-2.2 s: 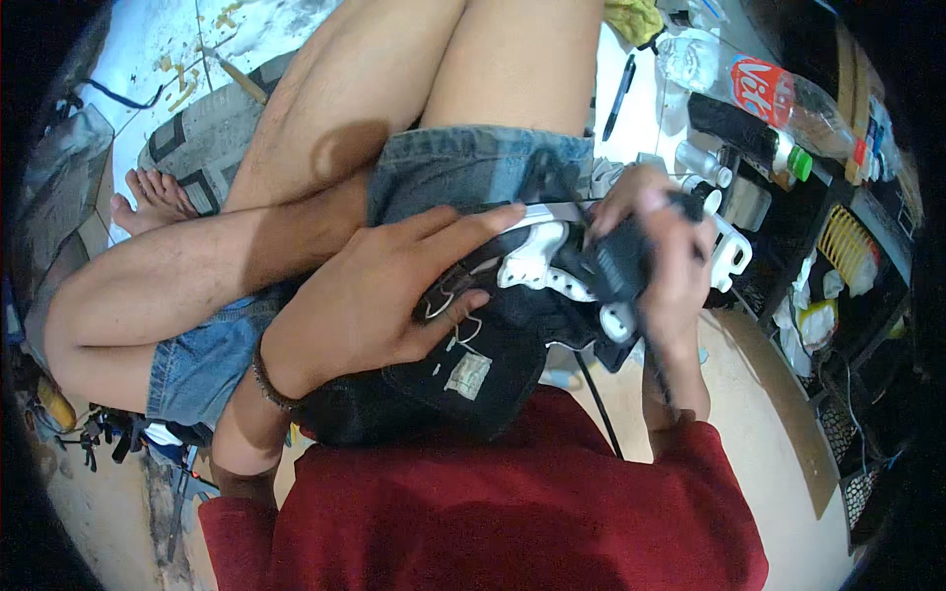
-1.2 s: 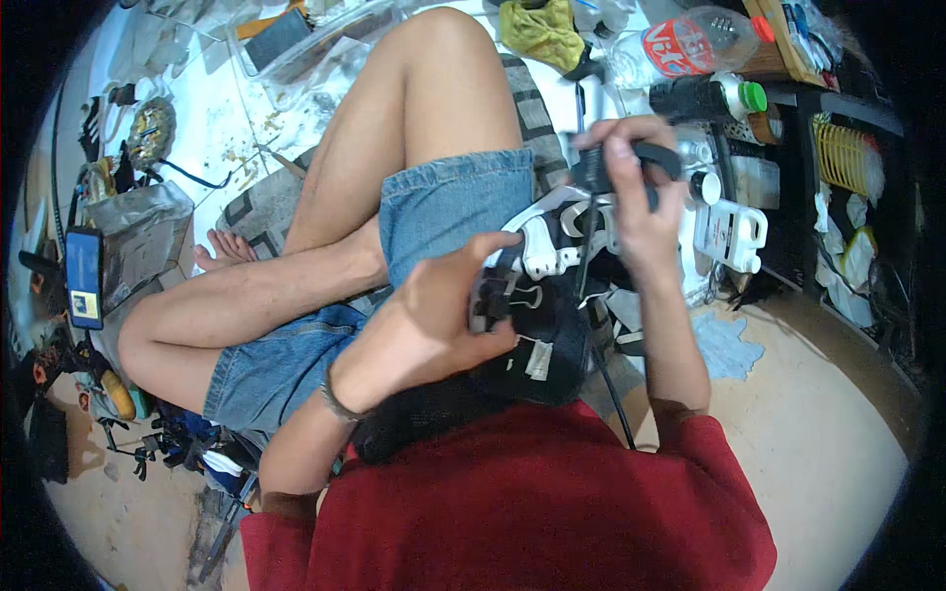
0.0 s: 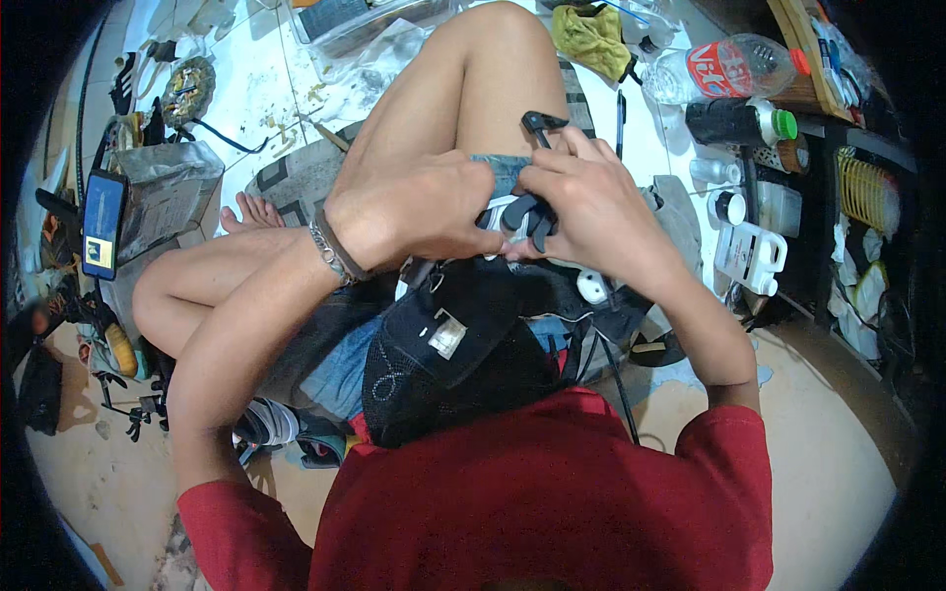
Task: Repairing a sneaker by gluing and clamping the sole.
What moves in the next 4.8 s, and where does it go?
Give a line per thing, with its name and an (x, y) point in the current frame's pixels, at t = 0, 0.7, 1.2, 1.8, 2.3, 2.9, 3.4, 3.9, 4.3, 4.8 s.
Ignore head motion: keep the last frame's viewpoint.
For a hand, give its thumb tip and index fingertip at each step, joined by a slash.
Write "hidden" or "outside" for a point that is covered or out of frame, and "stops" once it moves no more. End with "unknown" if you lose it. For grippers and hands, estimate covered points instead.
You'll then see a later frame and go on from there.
black and white sneaker: (510, 281) (518, 273) (533, 262) (524, 269) (533, 262) (529, 256) (526, 255) (542, 250) (539, 260) (533, 255)
black bar clamp: (538, 199) (546, 216) (617, 187) (553, 223) (523, 114) (506, 132) (511, 145) (544, 124) (558, 134) (530, 149)
left hand: (509, 247)/(463, 203) (505, 239)/(484, 211) (511, 235)/(465, 215) (511, 233)/(476, 222) (519, 234)/(482, 216) (512, 238)/(472, 215) (514, 246)/(464, 225) (513, 251)/(489, 221) (512, 227)/(499, 216) (510, 222)/(479, 204)
right hand: (535, 236)/(536, 189) (550, 226)/(545, 201) (596, 171)/(608, 158) (576, 238)/(545, 198) (541, 97)/(519, 73) (507, 115)/(493, 103) (506, 186)/(503, 136) (547, 158)/(547, 110) (552, 171)/(562, 114) (532, 176)/(530, 127)

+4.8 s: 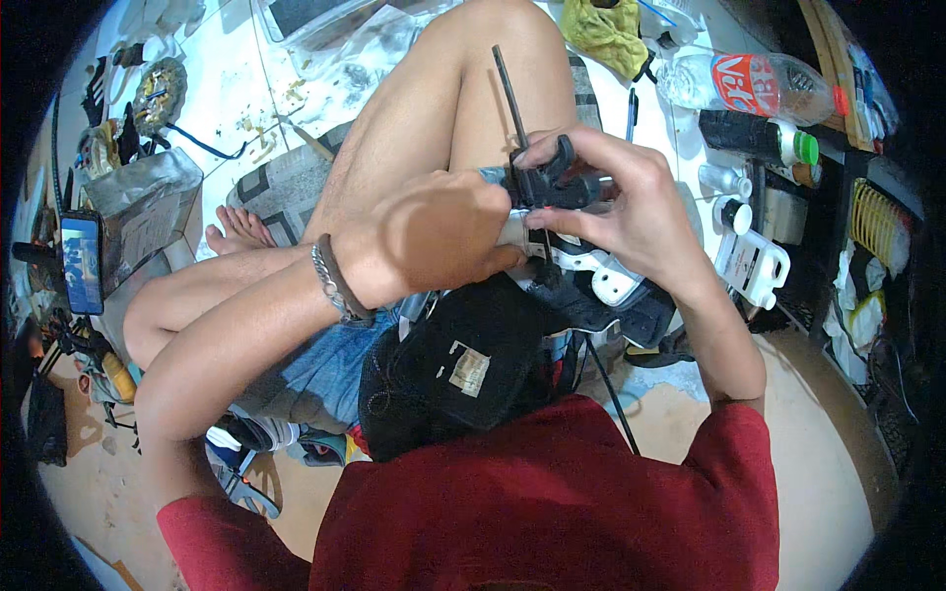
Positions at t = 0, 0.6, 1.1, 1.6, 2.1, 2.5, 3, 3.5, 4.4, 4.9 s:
black and white sneaker: (535, 288) (529, 286) (520, 290) (503, 288) (500, 287) (495, 275) (484, 294) (497, 306) (491, 301) (494, 285)
black bar clamp: (540, 182) (524, 176) (523, 171) (522, 178) (538, 180) (544, 197) (562, 233) (538, 205) (528, 213) (525, 192)
left hand: (512, 252)/(479, 229) (515, 267)/(484, 223) (500, 259)/(467, 213) (490, 78)/(504, 102) (482, 38)/(506, 57) (483, 20)/(508, 45) (512, 18)/(550, 50) (496, 273)/(488, 217) (482, 269)/(479, 224) (483, 271)/(479, 202)
right hand: (540, 212)/(541, 156) (514, 212)/(522, 157) (510, 209)/(519, 154) (514, 217)/(510, 149) (527, 206)/(524, 148) (522, 226)/(528, 161) (527, 242)/(540, 210) (513, 228)/(520, 177) (508, 231)/(510, 184) (497, 221)/(497, 168)

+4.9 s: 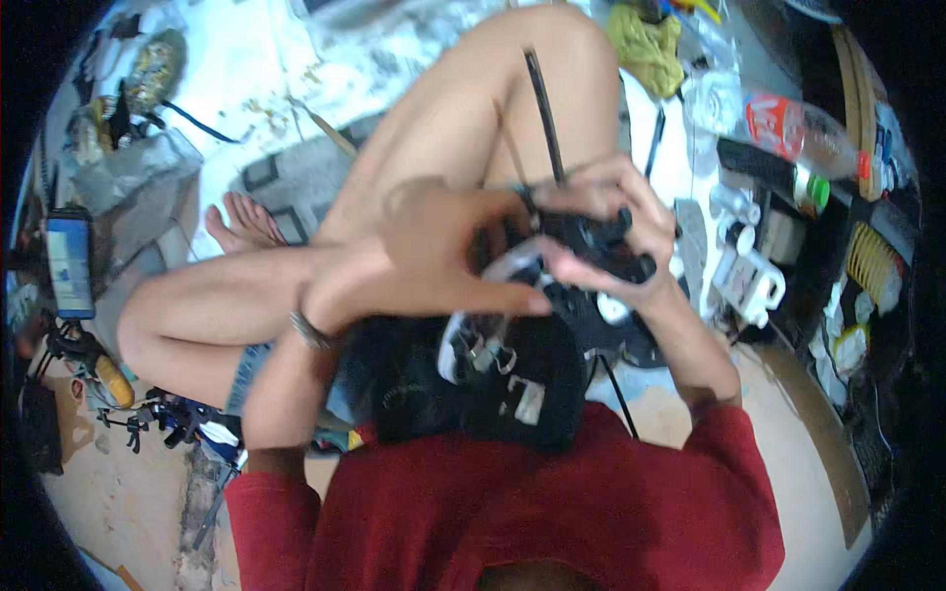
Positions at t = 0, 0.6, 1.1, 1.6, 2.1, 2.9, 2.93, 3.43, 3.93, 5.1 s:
black and white sneaker: (540, 318) (531, 325) (540, 320) (535, 300) (532, 315) (530, 333) (531, 333) (525, 332) (529, 328) (521, 339)
black bar clamp: (576, 229) (578, 240) (587, 230) (593, 221) (599, 212) (593, 225) (593, 225) (588, 226) (587, 236) (570, 255)
small black rubber pad: hidden hidden hidden hidden hidden (513, 263) (514, 262) (531, 249) (527, 248) (531, 272)
left hand: (527, 300)/(521, 226) (542, 73)/(558, 55) outside outside outside (520, 277)/(531, 247) (522, 276)/(530, 247) (518, 133)/(529, 130) (591, 110)/(620, 170) (540, 41)/(567, 112)
right hand: (545, 253)/(553, 202) (526, 267)/(550, 215) (531, 246)/(558, 196) (540, 234)/(566, 182) (545, 236)/(575, 184) (542, 255)/(574, 187) (541, 257)/(573, 187) (532, 252)/(561, 195) (536, 262)/(562, 199) (670, 369)/(567, 205)

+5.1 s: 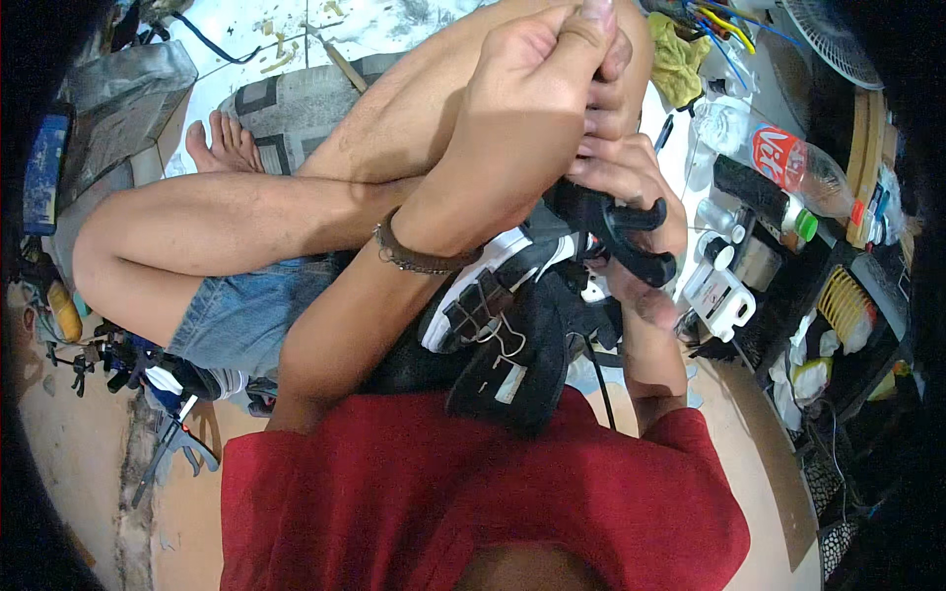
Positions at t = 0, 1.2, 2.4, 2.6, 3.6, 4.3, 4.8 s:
black and white sneaker: (525, 295) (512, 323) (508, 308) (506, 308) (503, 305) (511, 306) (570, 257)
black bar clamp: (594, 214) (584, 232) (574, 218) (575, 215) (567, 206) (562, 198) (509, 126)
small black rubber pad: (547, 226) (532, 252) (529, 231) (527, 231) (519, 215) (506, 207) (494, 210)
left hand: (608, 8)/(619, 77) (600, 28)/(601, 103) (580, 10)/(591, 76) (570, 3)/(585, 66) outside/(560, 51) outside/(530, 38) (410, 74)/(419, 43)
right hand: (680, 347)/(590, 169) (751, 266)/(703, 177) (745, 234)/(696, 172) (738, 222)/(689, 161) (730, 196)/(671, 130) (732, 189)/(671, 120) (631, 303)/(669, 254)

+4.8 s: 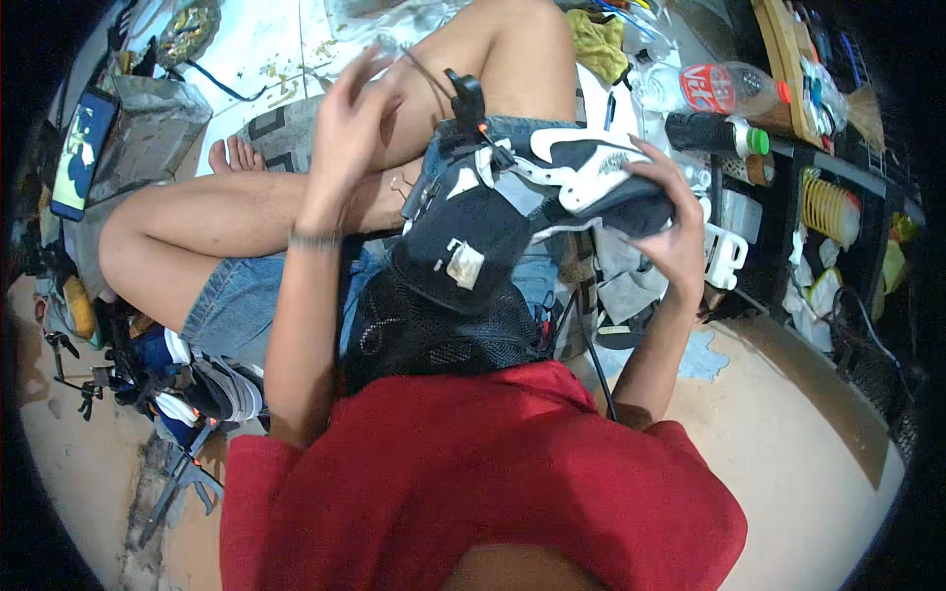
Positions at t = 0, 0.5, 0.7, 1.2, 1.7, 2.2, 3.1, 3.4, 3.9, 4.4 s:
black and white sneaker: (544, 199) (526, 200) (511, 221) (478, 242) (476, 237) (466, 238) (390, 246) (349, 262) (330, 279) (250, 275)
black bar clamp: (467, 103) (477, 86) (486, 114) (515, 154) (483, 142) (493, 154) (237, 345) (244, 356) (266, 400) (226, 442)
small black rubber pad: (462, 139) (452, 142) (448, 143) (467, 166) (454, 164) (468, 166) (262, 281) (255, 304) (256, 329) (207, 370)
left hand: (387, 77)/(390, 62) (429, 211)/(423, 159) (418, 246)/(401, 179) (434, 280)/(423, 206) (424, 266)/(410, 197) (440, 262)/(428, 196) (144, 206)/(156, 152) (234, 252)/(355, 149) (226, 285)/(330, 137) (162, 320)/(232, 136)
right hand: (611, 226)/(626, 169) (604, 263)/(623, 171) (604, 289)/(612, 175) (510, 207)/(527, 148) (552, 267)/(519, 144) (546, 228)/(525, 161) (497, 278)/(466, 64) (459, 256)/(413, 89) (466, 319)/(353, 266) (342, 246)/(238, 272)

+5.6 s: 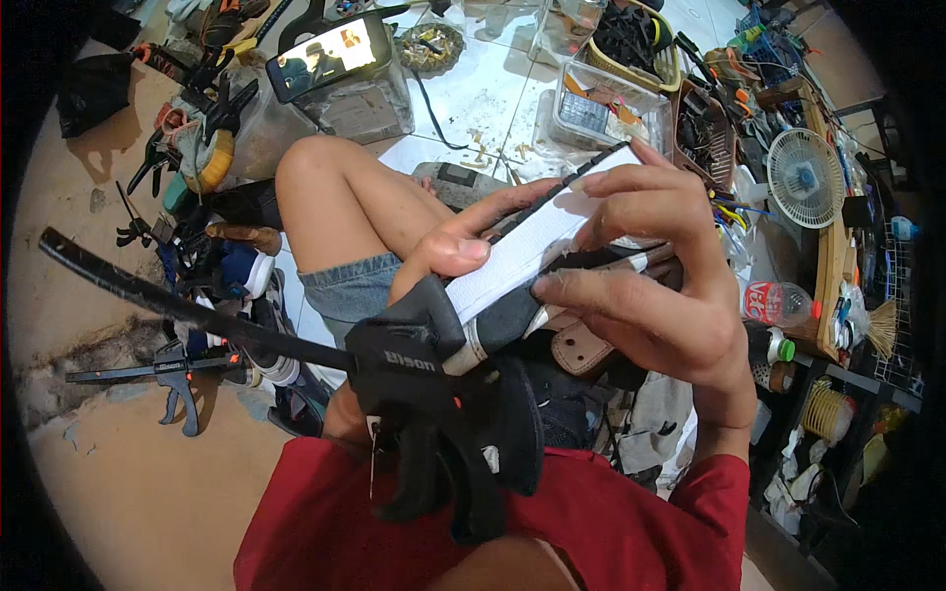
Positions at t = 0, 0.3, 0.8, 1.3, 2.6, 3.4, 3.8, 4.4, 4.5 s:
black and white sneaker: (529, 284) (524, 285) (539, 295) (537, 298) (568, 336) (583, 324) (556, 305) (512, 197) (513, 139)
black bar clamp: (406, 369) (400, 350) (428, 425) (401, 388) (328, 395) (337, 412) (309, 311) (366, 315) (441, 263)
small black rubber pad: (435, 307) (434, 299) (440, 340) (437, 327) (388, 338) (394, 346) (370, 273) hidden hidden
left hand: (461, 254)/(554, 192) (487, 242)/(551, 193) (471, 268)/(552, 191) (477, 266)/(552, 205) (455, 303)/(568, 210) (453, 293)/(573, 214) (504, 264)/(554, 272) (498, 184)/(517, 181) (471, 151)/(477, 105)
right hand: (575, 311)/(553, 293) (580, 304)/(553, 275) (575, 330)/(583, 295) (584, 332)/(574, 292) (741, 500)/(696, 331) (777, 470)/(693, 303) (681, 465)/(685, 223) (637, 327)/(576, 229) (606, 296)/(535, 250)

